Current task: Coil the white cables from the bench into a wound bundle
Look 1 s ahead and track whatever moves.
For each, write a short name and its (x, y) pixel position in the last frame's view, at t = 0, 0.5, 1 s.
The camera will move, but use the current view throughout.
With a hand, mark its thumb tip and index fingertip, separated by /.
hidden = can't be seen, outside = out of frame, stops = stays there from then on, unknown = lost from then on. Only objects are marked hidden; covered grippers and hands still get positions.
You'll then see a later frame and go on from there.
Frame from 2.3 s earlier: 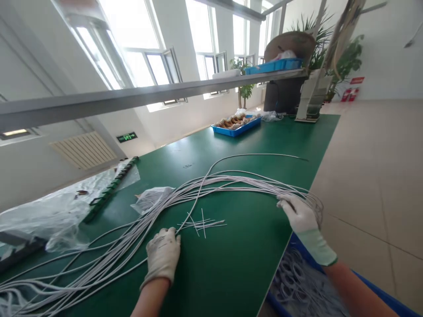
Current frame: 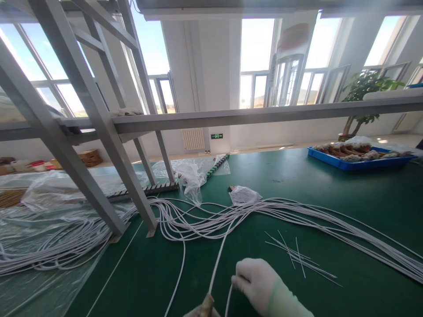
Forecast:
white cable: (213, 284) (221, 302) outside
right hand: (232, 282)/(233, 288) (226, 285)/(227, 299) (238, 290)/(244, 305)

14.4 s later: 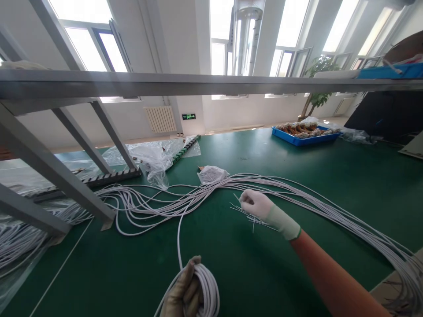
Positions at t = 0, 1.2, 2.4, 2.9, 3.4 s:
white cable: (204, 289) (200, 304) (207, 300) (208, 304) (209, 297)
white twist tie: (237, 199) (213, 277) (212, 267) hidden hidden
left hand: (194, 263)/(198, 263) (185, 267)/(196, 267) unknown
right hand: (241, 207)/(238, 205) (222, 272)/(211, 274) (214, 275)/(204, 265) (206, 273)/(204, 277) (211, 260)/(198, 267)

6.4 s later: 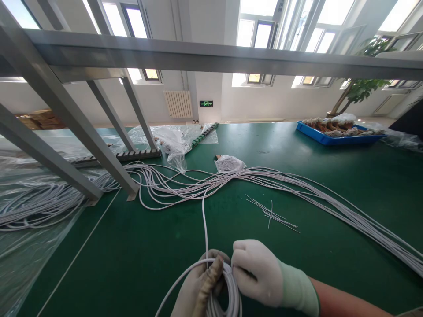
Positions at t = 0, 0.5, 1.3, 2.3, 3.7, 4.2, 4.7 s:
white cable: (223, 291) (219, 286) (220, 295) (217, 291) (219, 284) (211, 262) (209, 265)
white twist tie: (231, 267) (230, 253) (225, 269) (224, 267) (224, 257) (214, 239) hidden
left hand: (221, 259)/(226, 264) (214, 249)/(217, 258) (217, 256)/(218, 265) (213, 254)/(214, 264) (222, 256)/(222, 264) (207, 249)/(209, 241) (195, 242)/(198, 239)
right hand: (232, 268)/(243, 276) (238, 230)/(233, 242) (229, 280)/(230, 282) (223, 266)/(230, 275) (222, 253)/(234, 267) (210, 277)/(208, 279) (204, 261)/(201, 261)

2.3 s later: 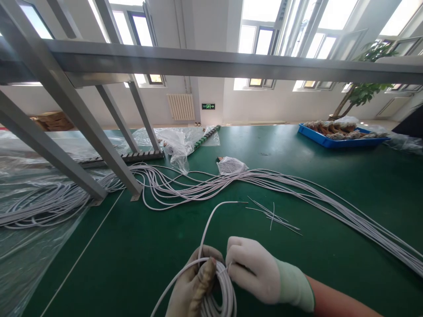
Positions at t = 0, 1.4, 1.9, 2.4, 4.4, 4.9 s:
white cable: (219, 290) (221, 283) (213, 262) (211, 265) hidden (216, 284)
white twist tie: (227, 267) (226, 258) (216, 239) hidden hidden hidden
left hand: (216, 253)/(217, 264) (225, 255)/(224, 264) (210, 249)/(212, 242) (197, 242)/(200, 239) unknown
right hand: (226, 266)/(232, 275) (224, 254)/(236, 267) (212, 277)/(210, 279) (206, 260)/(204, 261) unknown

